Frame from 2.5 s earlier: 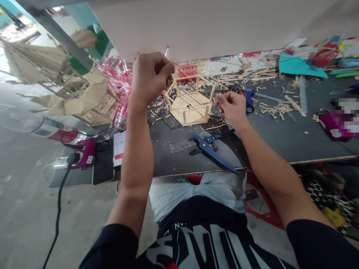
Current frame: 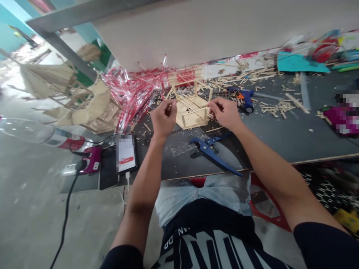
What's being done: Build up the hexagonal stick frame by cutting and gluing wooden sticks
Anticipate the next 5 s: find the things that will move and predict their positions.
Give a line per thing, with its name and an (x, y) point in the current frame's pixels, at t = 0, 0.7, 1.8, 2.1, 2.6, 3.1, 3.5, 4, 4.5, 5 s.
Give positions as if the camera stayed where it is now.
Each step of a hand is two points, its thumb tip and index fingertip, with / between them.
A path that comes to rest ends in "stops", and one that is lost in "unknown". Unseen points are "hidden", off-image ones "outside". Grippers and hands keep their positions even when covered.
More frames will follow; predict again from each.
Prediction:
left hand: (173, 102)/(175, 103) (164, 100)/(167, 106) (175, 105)/(175, 110) (166, 101)/(169, 114) (169, 101)/(167, 104) (184, 118)/(176, 125) (173, 111)/(171, 113) (185, 116)/(184, 110) (187, 116)/(187, 111) (183, 117)/(182, 110)
right hand: (207, 102)/(208, 110) (208, 102)/(206, 103) (220, 94)/(216, 100) (229, 88)/(225, 100) (213, 99)/(215, 92) (207, 102)/(208, 94) (206, 104)/(206, 102) (204, 106)/(207, 104) (206, 108)/(208, 105) (208, 117)/(209, 114)

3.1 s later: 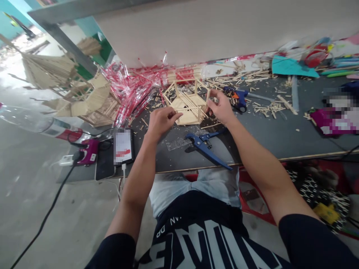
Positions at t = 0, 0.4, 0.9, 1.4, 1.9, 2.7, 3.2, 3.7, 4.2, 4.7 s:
thin wooden stick: (211, 126) (211, 126) (211, 126) (211, 126) (211, 126) (209, 112) (204, 107) (195, 110) (194, 106) (192, 107)
left hand: (180, 115)/(172, 121) (170, 108)/(168, 110) (181, 112)/(181, 107) (183, 112)/(183, 107) (179, 113)/(179, 106) (180, 112)/(177, 105) (181, 111)/(180, 106) (184, 113)/(186, 112) (179, 109)/(180, 108) (182, 114)/(180, 109)
right hand: (203, 100)/(204, 92) (202, 101)/(202, 100) (199, 104)/(203, 103) (201, 105)/(204, 103) (203, 114)/(204, 112) (209, 113)/(214, 113) (207, 110)/(209, 109) (199, 110)/(203, 110) (218, 92)/(221, 94) (202, 103)/(205, 105)

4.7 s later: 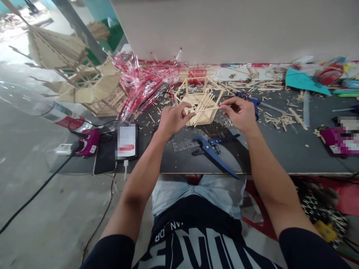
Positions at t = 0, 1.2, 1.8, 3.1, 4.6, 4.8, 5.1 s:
thin wooden stick: (208, 109) (205, 110) (205, 110) (209, 108) (209, 109) (215, 104) (182, 62)
left hand: (194, 115)/(192, 109) (193, 113)/(190, 114) (193, 112)/(191, 115) (205, 111)/(203, 110) (208, 112)/(208, 112) (205, 105)/(205, 107) (184, 77)/(182, 78)
right hand: (218, 106)/(219, 108) (216, 108)/(217, 109) (213, 112)/(216, 112) (212, 111)/(214, 112) (212, 111)/(213, 111) (220, 108)/(220, 108) (216, 138)/(216, 136)

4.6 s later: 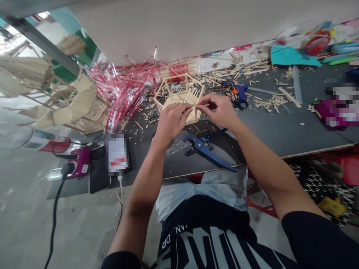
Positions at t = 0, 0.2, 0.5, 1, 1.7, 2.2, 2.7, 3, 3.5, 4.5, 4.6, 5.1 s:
thin wooden stick: (192, 107) (196, 101) (147, 64) (169, 62) (166, 120) (172, 135) (173, 136) (174, 135) (174, 134) (169, 135) stops
clear plastic ruler: (183, 144) (183, 144) (183, 144) (187, 129) (197, 106) (196, 106) (199, 105) (199, 105) (199, 106) stops
left hand: (192, 109)/(193, 110) (186, 104)/(188, 106) (153, 80)/(154, 80) (176, 71)/(168, 79) (178, 123)/(169, 115) (175, 126)/(176, 122) (175, 124)/(176, 120) (175, 124)/(176, 120) (175, 124)/(176, 121) stops
right hand: (194, 109)/(198, 108) (202, 104)/(204, 103) (207, 134)/(207, 132) (208, 126)/(212, 123) (220, 98)/(221, 99) (217, 103)/(218, 103) (217, 113)/(218, 106) stops

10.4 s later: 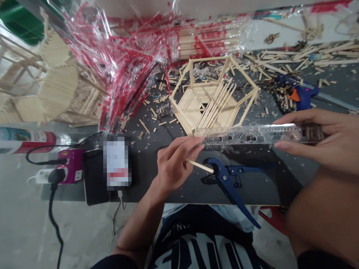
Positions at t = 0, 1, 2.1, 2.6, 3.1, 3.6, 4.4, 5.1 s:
thin wooden stick: (199, 165) (194, 163) (193, 163) (194, 158) (176, 142) (203, 158) (222, 150) (224, 141)
clear plastic ruler: (255, 135) (247, 133) (246, 134) (250, 134) (246, 136) hidden hidden hidden
left hand: (199, 145)/(204, 143) (196, 142)/(203, 141) (195, 144)/(199, 141) (196, 142)/(200, 140) (195, 142)/(187, 124) (199, 148)/(204, 146) (218, 156)/(206, 138) (218, 142)/(212, 135)
right hand: (273, 140)/(274, 127) (269, 141)/(272, 126) (269, 141)/(272, 127) (270, 140)/(275, 126) (265, 149)/(272, 129) (208, 199)/(206, 176) (234, 159)/(230, 148) (237, 150)/(230, 148)

